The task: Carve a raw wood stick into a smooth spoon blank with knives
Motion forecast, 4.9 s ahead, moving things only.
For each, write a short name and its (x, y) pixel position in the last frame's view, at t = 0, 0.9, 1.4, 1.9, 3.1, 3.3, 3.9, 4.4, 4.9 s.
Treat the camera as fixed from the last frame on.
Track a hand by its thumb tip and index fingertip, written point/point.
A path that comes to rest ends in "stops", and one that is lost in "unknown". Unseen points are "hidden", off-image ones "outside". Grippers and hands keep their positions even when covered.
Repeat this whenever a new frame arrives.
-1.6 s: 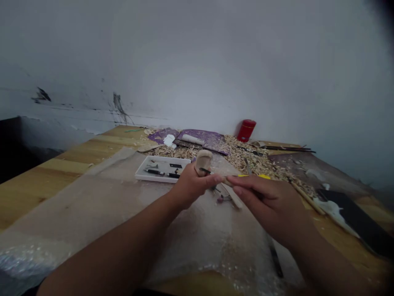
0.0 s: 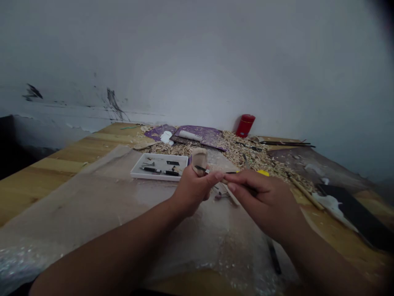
pale wooden spoon: (199, 162) (191, 158) (193, 153) hidden (153, 138) (138, 130) (130, 149) (114, 160) (116, 169)
wooden-handled hook carving knife: (207, 173) (214, 177) (209, 175) (208, 199) (174, 164) (162, 155) (127, 182) (123, 191) (122, 181)
knobby golden wood stick: hidden hidden (228, 221) (228, 221) (258, 184) (243, 182) (229, 190) (243, 184) (237, 189)
darker raw wood stick: (306, 193) (306, 193) (306, 193) (288, 178) (273, 178) (257, 176) (239, 186) (256, 178) (255, 183)
left hand: (221, 173)/(209, 180) (215, 170)/(204, 176) (207, 160)/(198, 171) (214, 175)/(204, 184) (172, 135)/(170, 146) (159, 126)/(158, 138) (143, 157)/(134, 162) (126, 166)/(120, 166) (137, 188)/(133, 181)
right hand: (233, 187)/(223, 183) (230, 189)/(221, 180) (212, 189)/(204, 170) (289, 185)/(291, 180) (261, 191)/(251, 187) (244, 184)/(237, 182) (230, 194)/(227, 191) (245, 189)/(241, 187) (238, 197)/(233, 190)

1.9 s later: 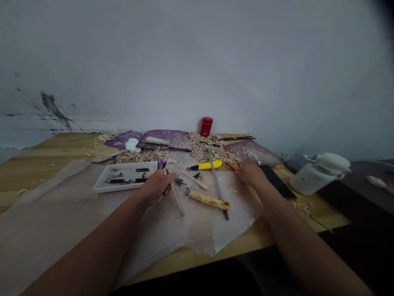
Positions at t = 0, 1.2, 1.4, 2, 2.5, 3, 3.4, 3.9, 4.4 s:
pale wooden spoon: hidden (116, 152) (98, 147) (90, 166) (70, 180) (74, 189) (75, 188) (69, 200) (69, 200)
wooden-handled hook carving knife: (176, 196) (141, 173) (127, 167) (91, 199) (86, 211) (83, 200) (81, 191) (169, 157) (165, 159)
knobby golden wood stick: (209, 201) (206, 175) (198, 176) (190, 183) (198, 177) (190, 182) (194, 176) (182, 167) (178, 165)
darker raw wood stick: (235, 166) (214, 170) (206, 170) (195, 179) (205, 171) (199, 175) (204, 170) (189, 161) (186, 161)
left hand: (179, 175)/(172, 184) (135, 146)/(135, 156) (120, 140)/(122, 151) (107, 171)/(96, 178) (87, 184)/(78, 185) (104, 203)/(98, 198) (85, 208)/(82, 202) (181, 162)/(179, 162) (179, 161)/(176, 163)
right hand: (236, 171)/(238, 167) (211, 180)/(206, 179) (201, 177)/(197, 177) (193, 187)/(191, 185) (201, 181)/(200, 180) (194, 188)/(192, 183) (198, 182)/(194, 177) (189, 179)/(183, 168) (187, 168)/(182, 171)

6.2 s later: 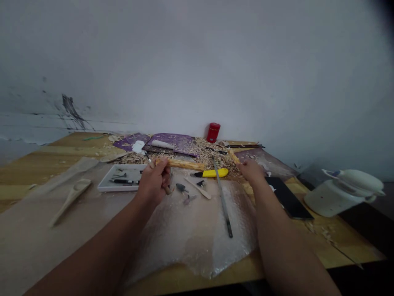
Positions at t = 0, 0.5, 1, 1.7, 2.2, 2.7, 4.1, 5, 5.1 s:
wooden-handled hook carving knife: (167, 187) (167, 187) (172, 175) (179, 192) (198, 192) stops
knobby golden wood stick: (182, 164) (185, 167) (196, 177) (181, 158) (181, 166) (182, 177) (180, 180) (186, 188) (185, 187)
darker raw wood stick: (235, 160) (227, 165) (226, 164) stops
yellow utility knife: (211, 173) (211, 173) (211, 173) (211, 173) (211, 173) (211, 173) (205, 171) (198, 173) (198, 173)
long metal file: (222, 197) (222, 197) (222, 197) (222, 197) (222, 197) (226, 193) (239, 177) stops
left hand: (168, 160)/(166, 165) (172, 163)/(169, 166) (191, 179)/(191, 179) (181, 168)/(182, 166) (185, 174)/(186, 173) (183, 170)/(187, 186) (178, 168)/(186, 181) (183, 174)/(191, 190) (182, 173)/(190, 188)
right hand: (238, 164)/(239, 170) (227, 162)/(229, 160) (215, 163)/(216, 158) (184, 202)/(187, 200) (211, 174)/(207, 174) (215, 167)/(213, 163) (208, 175)/(201, 164) (199, 178)/(201, 174) (199, 178)/(201, 174)

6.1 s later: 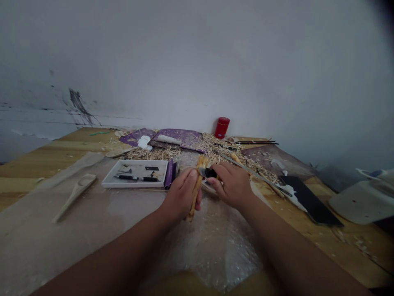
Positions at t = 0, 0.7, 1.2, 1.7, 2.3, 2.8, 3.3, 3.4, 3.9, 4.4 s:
knobby golden wood stick: (196, 188) (200, 194) (195, 191) (196, 195) (195, 196) (200, 204) (195, 196) (194, 197) (196, 199) (199, 201)
yellow utility knife: (212, 173) (216, 175) (212, 168) (216, 165) (211, 168) (223, 160) (209, 174) (208, 175) (212, 170) (222, 161)
left hand: (197, 172)/(201, 183) (199, 177)/(206, 188) (193, 170)/(203, 182) (194, 172)/(205, 186) (194, 171)/(205, 187) (205, 178)/(213, 195) (195, 171)/(205, 189) (196, 173)/(205, 190) (197, 172)/(205, 191) (201, 176)/(213, 194)
right hand: (209, 180)/(211, 172) (213, 182)/(214, 172) (209, 173)/(214, 171) (214, 169)/(217, 171) (207, 174)/(215, 174) (220, 161)/(227, 165) (205, 178)/(213, 178) (205, 179)/(213, 179) (207, 176)/(215, 175) (220, 163)/(222, 169)

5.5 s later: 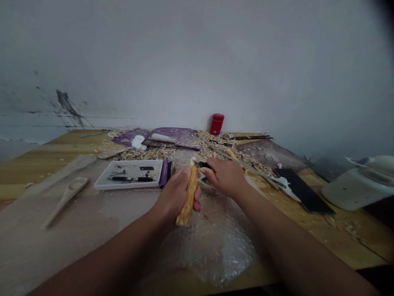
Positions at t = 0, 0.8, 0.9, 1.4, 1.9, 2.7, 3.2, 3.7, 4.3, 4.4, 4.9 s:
yellow utility knife: (204, 165) (203, 172) (203, 170) (204, 167) (210, 160) (204, 168) (222, 152) (204, 168) (203, 170) (203, 168) (206, 164)
left hand: (191, 170)/(200, 177) (188, 168)/(196, 189) (189, 169)/(197, 190) (187, 169)/(199, 181) (191, 170)/(203, 181) (187, 168)/(198, 180) (190, 171)/(201, 181) (189, 169)/(199, 177) (188, 168)/(197, 180) (187, 169)/(198, 180) (180, 163)/(196, 173)
right hand: (201, 170)/(209, 170) (199, 176)/(207, 176) (200, 176)/(207, 175) (200, 172)/(207, 171) (208, 163)/(213, 167) (200, 173)/(208, 172) (216, 156)/(219, 161) (202, 172)/(209, 175) (198, 176)/(207, 174) (199, 173)/(208, 172) (203, 169)/(209, 171)

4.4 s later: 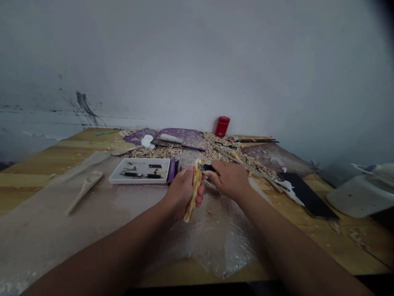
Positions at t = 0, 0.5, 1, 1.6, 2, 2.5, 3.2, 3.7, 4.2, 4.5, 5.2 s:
left hand: (194, 168)/(204, 178) (188, 161)/(202, 172) (193, 164)/(201, 183) (192, 164)/(201, 177) (191, 162)/(202, 178) (195, 162)/(203, 177) (196, 165)/(204, 180) (196, 165)/(203, 182) (195, 165)/(203, 181) (193, 163)/(202, 180) (192, 162)/(200, 177)
right hand: (205, 172)/(213, 171) (209, 168)/(214, 171) (204, 175)/(211, 174) (203, 171)/(212, 171) (205, 170)/(214, 168) (206, 170)/(216, 167) (213, 167)/(217, 169) (207, 176)/(213, 173) (207, 174)/(215, 170) (206, 171)/(214, 168) (205, 168)/(213, 167)

